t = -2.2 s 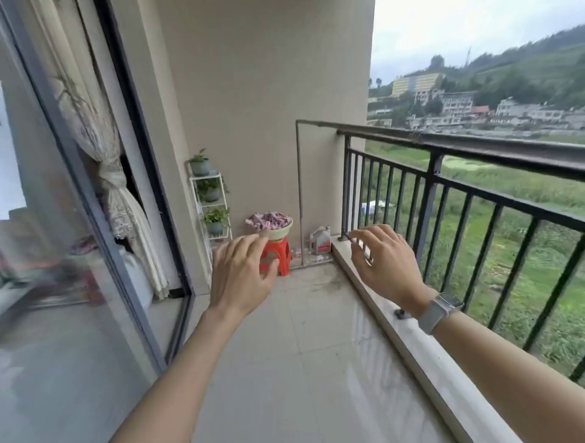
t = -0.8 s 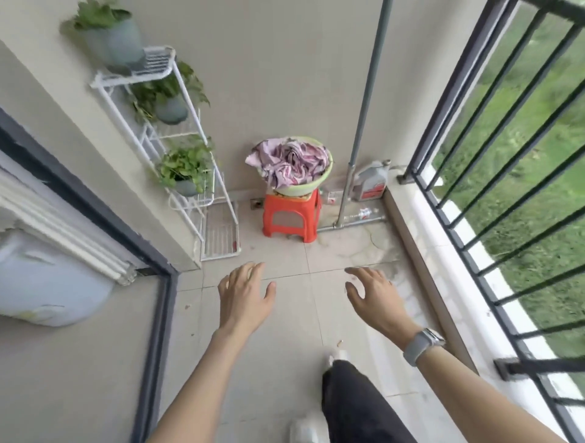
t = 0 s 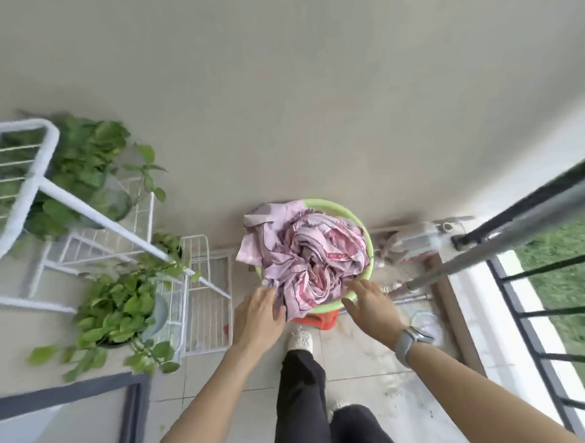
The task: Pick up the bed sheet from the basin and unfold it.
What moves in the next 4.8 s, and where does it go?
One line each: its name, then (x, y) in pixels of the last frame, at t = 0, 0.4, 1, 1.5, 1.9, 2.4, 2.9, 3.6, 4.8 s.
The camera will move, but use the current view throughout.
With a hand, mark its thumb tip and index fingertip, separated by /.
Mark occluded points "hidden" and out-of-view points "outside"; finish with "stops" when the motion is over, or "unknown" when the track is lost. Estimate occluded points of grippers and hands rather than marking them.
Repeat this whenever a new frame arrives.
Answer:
pink patterned bed sheet: (304, 254) (299, 251) (303, 234) (300, 152) (322, 167) (345, 124) (318, 133) (398, 114) outside
left hand: (282, 307)/(275, 291) (263, 259)/(274, 242) (272, 198)/(276, 201) (280, 54)/(308, 56) (291, 76)/(287, 58) outside outside outside unknown
right hand: (344, 300)/(345, 280) (306, 251)/(317, 235) (344, 202)/(341, 200) outside outside outside outside outside unknown

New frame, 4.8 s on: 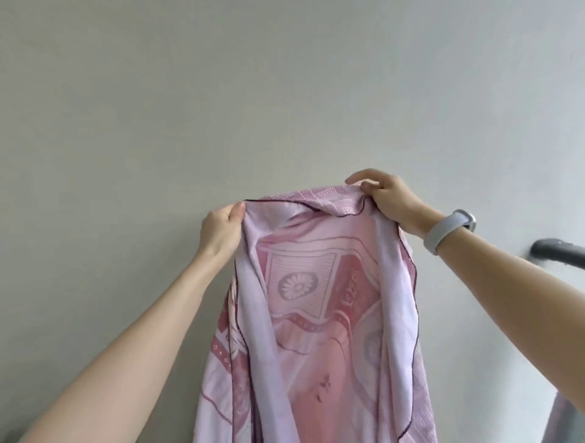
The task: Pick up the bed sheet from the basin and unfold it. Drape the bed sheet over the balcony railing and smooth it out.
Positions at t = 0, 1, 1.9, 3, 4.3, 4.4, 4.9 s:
pink patterned bed sheet: (317, 324) (368, 217) hidden hidden hidden hidden hidden
left hand: (239, 203)/(237, 226) (312, 89)/(314, 96) unknown
right hand: (366, 185)/(347, 184) (447, 76)/(458, 96) unknown

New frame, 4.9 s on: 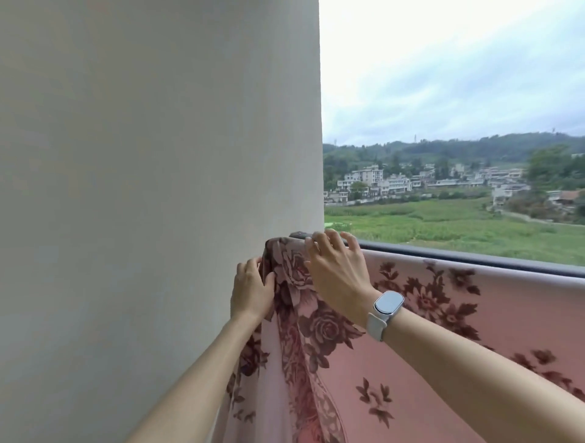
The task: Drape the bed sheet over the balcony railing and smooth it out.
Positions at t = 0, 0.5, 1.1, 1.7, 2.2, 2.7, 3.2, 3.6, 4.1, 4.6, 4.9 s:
pink patterned bed sheet: (402, 356) (358, 323) (541, 359) outside outside outside (442, 427) (523, 436) outside outside outside
left hand: (272, 271)/(261, 259) (256, 208)/(259, 212) (519, 166)/(520, 165) unknown
right hand: (318, 263)/(313, 242) (342, 203)/(335, 207) outside unknown

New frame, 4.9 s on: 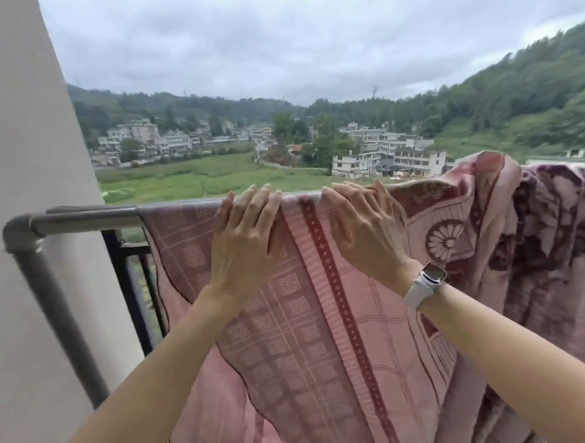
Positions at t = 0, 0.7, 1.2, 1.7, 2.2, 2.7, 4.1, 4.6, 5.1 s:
pink patterned bed sheet: (384, 311) (308, 357) (262, 363) (254, 350) (290, 341) (444, 299) outside outside outside
left hand: (280, 223)/(274, 195) (172, 282)/(179, 289) (99, 242)/(129, 247) (34, 232)/(38, 234) (172, 212)/(167, 204) (482, 194)/(469, 166) outside outside outside
right hand: (332, 217)/(326, 192) (212, 355)/(235, 341) (107, 203)/(115, 179) (182, 225)/(173, 203) (292, 217)/(291, 191) (570, 214)/(560, 185) outside outside outside

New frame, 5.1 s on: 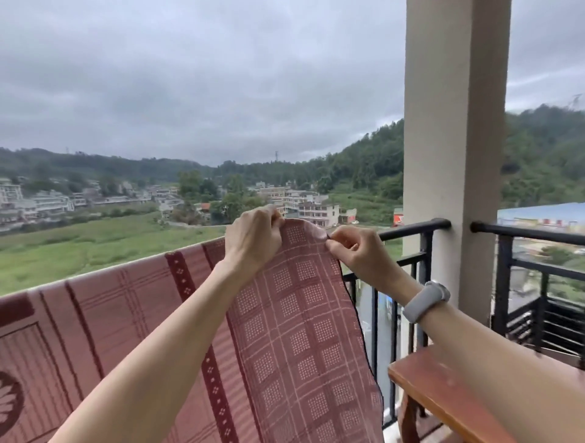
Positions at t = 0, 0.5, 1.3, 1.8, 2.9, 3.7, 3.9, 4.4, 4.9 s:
pink patterned bed sheet: (197, 352) (220, 379) (302, 372) (382, 315) (370, 347) (352, 377) (357, 377) (326, 405) (340, 392)
left hand: (276, 214)/(275, 216) (302, 252)/(298, 252) (335, 269)/(315, 262) (346, 251)/(355, 254) (360, 319)/(350, 322) (339, 328)/(341, 328) (339, 319)/(340, 317) (377, 351)/(356, 345) (380, 345)/(376, 331)
right hand: (324, 239)/(325, 250) (316, 256)/(303, 247) (309, 261)/(311, 261) (341, 232)/(342, 235) (352, 291)/(331, 291) (311, 279)/(321, 288) (325, 260)/(322, 268) (357, 323)/(340, 306) (353, 320)/(348, 316)

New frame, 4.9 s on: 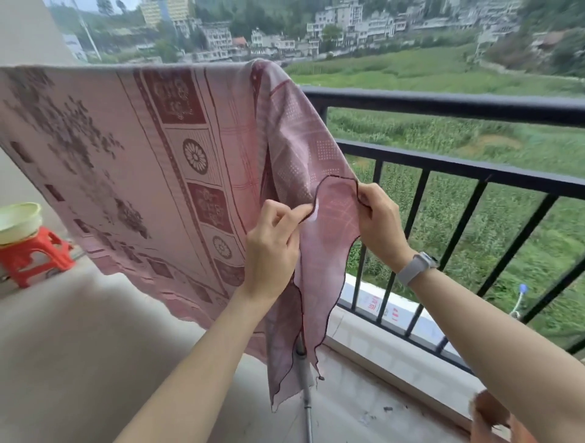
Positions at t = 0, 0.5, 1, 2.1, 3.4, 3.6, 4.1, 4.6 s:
pink patterned bed sheet: (187, 196) (204, 191) (218, 185) (223, 180) (141, 176) (152, 162) (138, 147) (120, 154)
left hand: (291, 214)/(306, 203) (325, 207)/(328, 192) (342, 219)/(281, 194) (324, 165)/(306, 158) (214, 76)/(219, 58) (200, 82)/(203, 61) (148, 74)/(163, 68) (139, 90)/(134, 72)
right hand: (355, 197)/(351, 190) (374, 206)/(383, 188) (349, 231)/(335, 202) (346, 243)/(349, 248) (300, 90)/(295, 77) (286, 63)/(284, 61) (172, 85)/(178, 66) (142, 87)/(141, 62)

